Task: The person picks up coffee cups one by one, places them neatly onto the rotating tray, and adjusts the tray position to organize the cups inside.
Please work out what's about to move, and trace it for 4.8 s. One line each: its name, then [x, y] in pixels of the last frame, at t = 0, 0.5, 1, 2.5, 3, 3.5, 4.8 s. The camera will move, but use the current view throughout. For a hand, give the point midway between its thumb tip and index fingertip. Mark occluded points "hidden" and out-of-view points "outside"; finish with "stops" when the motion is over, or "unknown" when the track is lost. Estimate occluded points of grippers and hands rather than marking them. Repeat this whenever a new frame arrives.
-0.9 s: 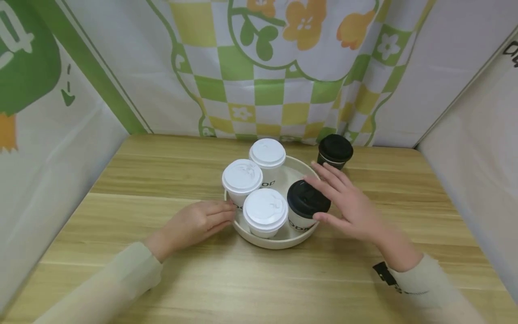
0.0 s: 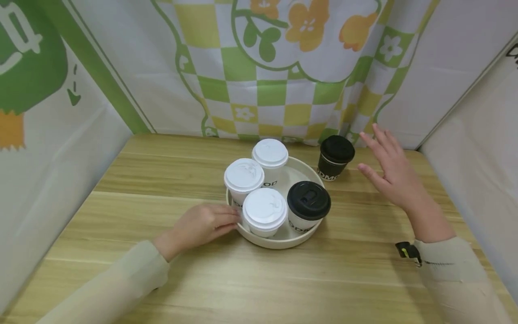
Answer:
black coffee cup with black lid: [335, 157] [335, 157] [335, 157] [340, 156] [344, 164] [344, 165] [327, 182]
left hand: [232, 223] [235, 227] [233, 224] [230, 223] [225, 212] [228, 227] [230, 220]
right hand: [349, 149] [348, 143] [331, 145] [325, 149] [328, 158] [329, 161] [310, 179]

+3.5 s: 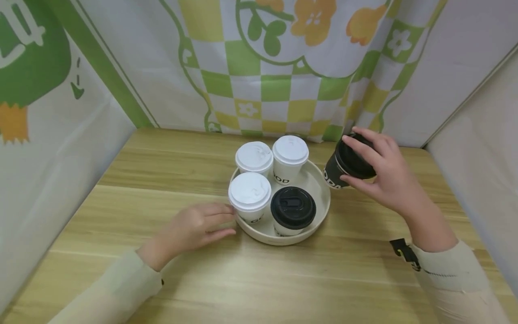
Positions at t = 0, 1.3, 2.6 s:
black coffee cup with black lid: [349, 163] [331, 180] [315, 200]
left hand: [230, 224] [232, 216] [229, 208]
right hand: [333, 158] [314, 177] [298, 197]

